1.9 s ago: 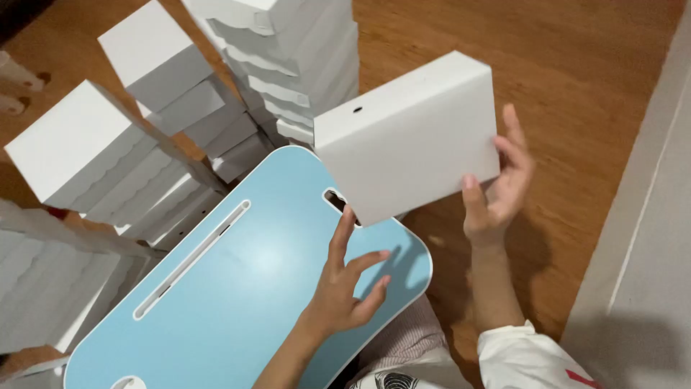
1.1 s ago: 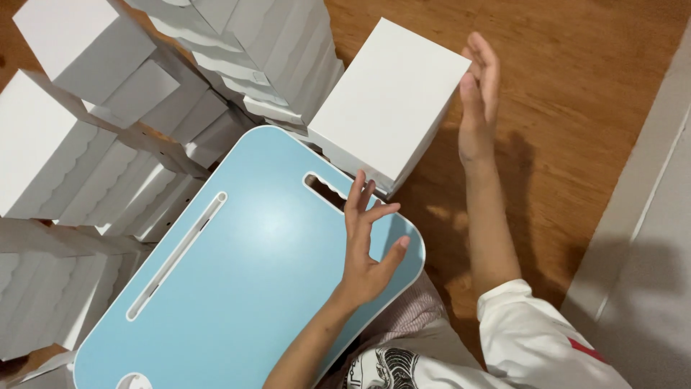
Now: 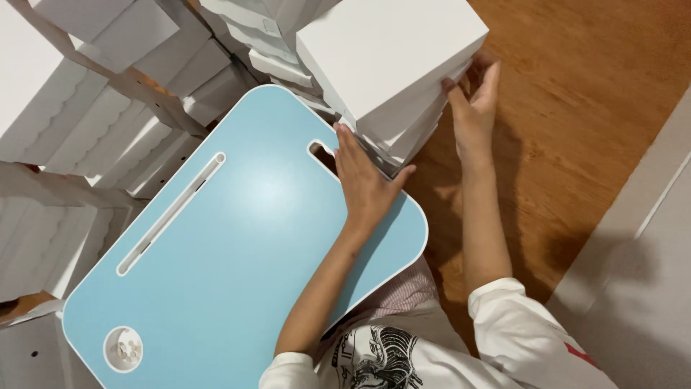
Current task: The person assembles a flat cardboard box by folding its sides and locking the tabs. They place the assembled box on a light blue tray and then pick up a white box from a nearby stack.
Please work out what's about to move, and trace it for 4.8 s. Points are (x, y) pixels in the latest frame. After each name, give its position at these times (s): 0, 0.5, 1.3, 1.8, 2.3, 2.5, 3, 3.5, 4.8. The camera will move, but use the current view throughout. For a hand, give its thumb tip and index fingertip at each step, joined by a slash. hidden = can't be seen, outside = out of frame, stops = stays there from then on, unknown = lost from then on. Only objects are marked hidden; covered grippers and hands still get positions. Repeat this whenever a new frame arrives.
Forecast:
left hand: (413, 168)/(343, 127) (394, 154)/(356, 123) (389, 155)/(350, 122) (412, 162)/(363, 123) (393, 183)/(352, 151) (314, 197)/(269, 180) (157, 363)/outside outside outside
right hand: (445, 74)/(470, 51) (453, 85)/(476, 50) (454, 65)/(438, 60) (480, 70)/(509, 21) (391, 145)/(413, 107) (284, 234)/(261, 224) (222, 380)/outside outside (217, 242)/(206, 224)

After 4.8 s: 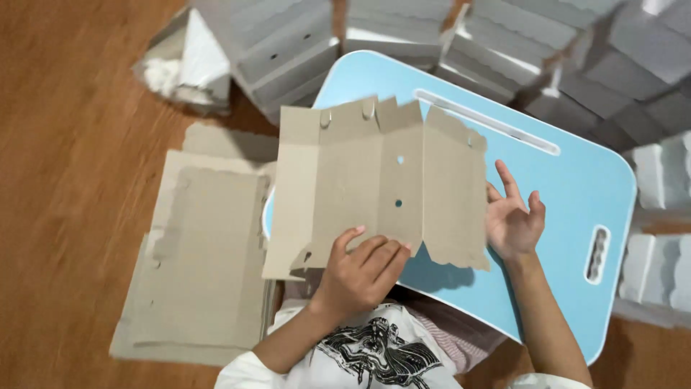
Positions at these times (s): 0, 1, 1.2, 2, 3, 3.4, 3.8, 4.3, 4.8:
flat brown and white cardboard box blank: (378, 186) (462, 197) (453, 181) (424, 166) (395, 178) (406, 160) (424, 170) (467, 176) (454, 171)
left hand: (402, 252)/(406, 248) (347, 231)/(351, 221) (394, 265)/(383, 263) (378, 265)/(372, 229) (391, 230)/(397, 242) (396, 224)/(395, 204) (381, 215)/(403, 199) (429, 223)/(435, 201) (426, 235)/(430, 191)
right hand: (533, 194)/(498, 164) (456, 252)/(445, 236) (484, 247)/(474, 222) (404, 311)/(430, 265) (460, 267)/(463, 242) (428, 244)/(440, 219) (444, 290)/(504, 234) (297, 227)/(335, 171) (347, 197)/(367, 164)

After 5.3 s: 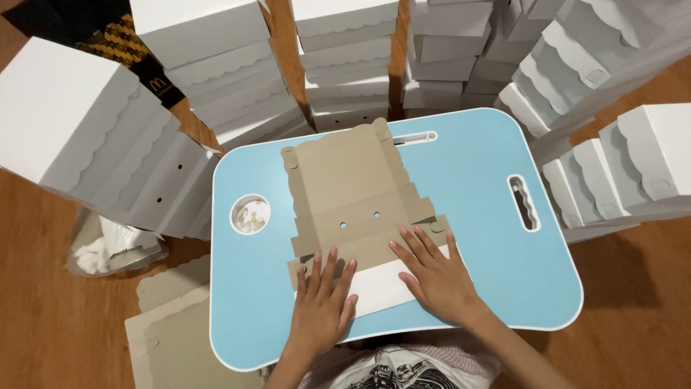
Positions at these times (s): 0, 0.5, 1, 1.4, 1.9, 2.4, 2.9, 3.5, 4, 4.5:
flat brown and white cardboard box blank: (362, 221) (361, 220) (361, 223) (360, 223) (355, 223) (359, 222) (374, 220) (368, 196) (381, 197) (371, 198)
left hand: (354, 296)/(352, 261) (355, 281)/(330, 244) (361, 301)/(337, 254) (363, 305)/(336, 254) (361, 312)/(314, 252) (362, 342)/(340, 265) (351, 323)/(347, 299) (314, 208)/(315, 204) (376, 223)/(370, 193) (347, 233)/(331, 201)
right hand: (401, 274)/(392, 242) (374, 288)/(362, 256) (415, 297)/(401, 251) (379, 314)/(368, 250) (342, 314)/(320, 257) (394, 315)/(380, 264) (434, 308)/(422, 279) (410, 192)/(399, 181) (374, 213)/(370, 190) (385, 262)/(375, 220)

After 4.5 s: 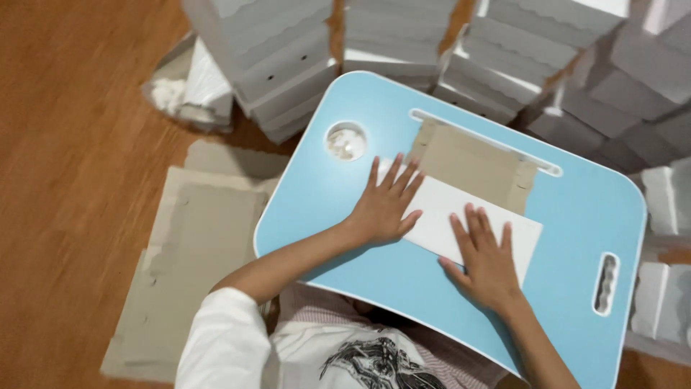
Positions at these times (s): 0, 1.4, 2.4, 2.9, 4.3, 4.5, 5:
flat brown and white cardboard box blank: (464, 194) (348, 202) (443, 196) (446, 193) (476, 199) (452, 198) (449, 204)
left hand: (422, 213)/(423, 175) (345, 231)/(329, 203) (423, 220)/(421, 184) (420, 212)/(421, 171) (403, 169)/(419, 166) (399, 169)/(386, 178) (416, 188)/(417, 155)
right hand: (438, 258)/(451, 216) (346, 222)/(334, 200) (474, 236)/(489, 210) (485, 224)/(487, 199) (497, 232)/(495, 231) (488, 229)/(482, 236) (437, 237)/(453, 198)

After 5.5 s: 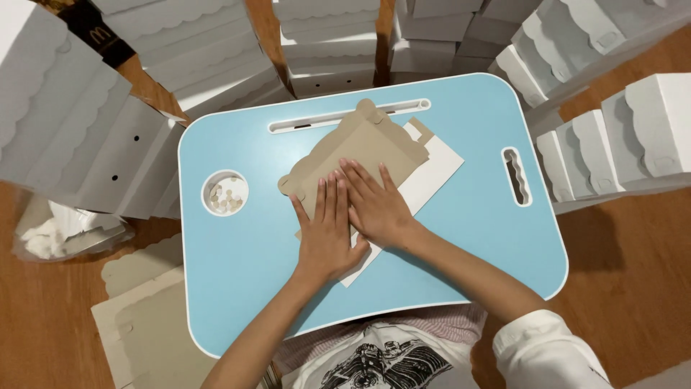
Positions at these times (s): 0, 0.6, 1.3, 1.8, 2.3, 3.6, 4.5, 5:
flat brown and white cardboard box blank: (369, 186) (372, 187) (373, 182) (395, 205) (397, 210) (394, 207) (396, 209) (387, 200)
left hand: (362, 234)/(344, 183) (380, 233)/(346, 182) (384, 236)/(364, 186) (371, 220)/(366, 189) (371, 214)/(355, 176) (373, 193)/(334, 165) (386, 194)/(377, 159) (337, 163)/(338, 162)
right hand: (346, 208)/(336, 174) (348, 189)/(346, 159) (375, 158)/(374, 123) (367, 167)/(371, 145) (366, 191)/(372, 178) (398, 174)/(399, 151) (379, 187)/(375, 157) (361, 276)/(349, 268)

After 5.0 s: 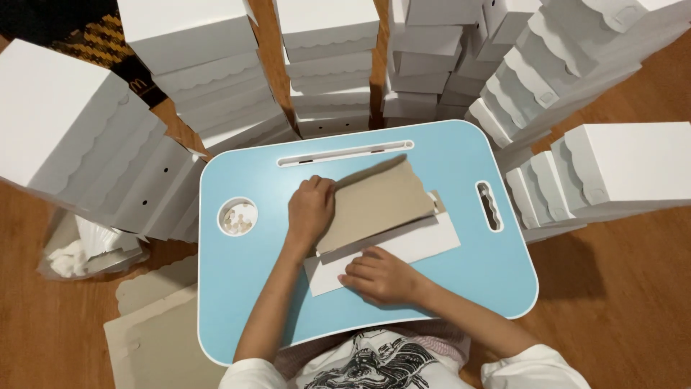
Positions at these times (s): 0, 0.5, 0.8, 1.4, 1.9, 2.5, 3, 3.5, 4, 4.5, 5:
flat brown and white cardboard box blank: (376, 221) (315, 216) (322, 211) (320, 203) (325, 201) (318, 215) (322, 220) (322, 221) (318, 204) stops
left hand: (333, 189)/(334, 189) (247, 214)/(243, 212) (237, 237)/(223, 227) (397, 284)/(385, 232) (414, 283)/(398, 231) (403, 273)/(394, 230) (363, 228)/(377, 207) (392, 239)/(382, 209) (372, 230)/(364, 202) (397, 236)/(393, 208) (386, 240)/(385, 215)
right hand: (351, 288)/(341, 280) (363, 273)/(349, 262) (412, 253)/(411, 250) (407, 216)/(409, 198) (388, 200)/(382, 182) (379, 189)/(373, 172) (389, 196)/(381, 185) (387, 210)/(379, 191) (385, 233)/(371, 213) (394, 226)/(383, 200) (368, 253)/(368, 214)

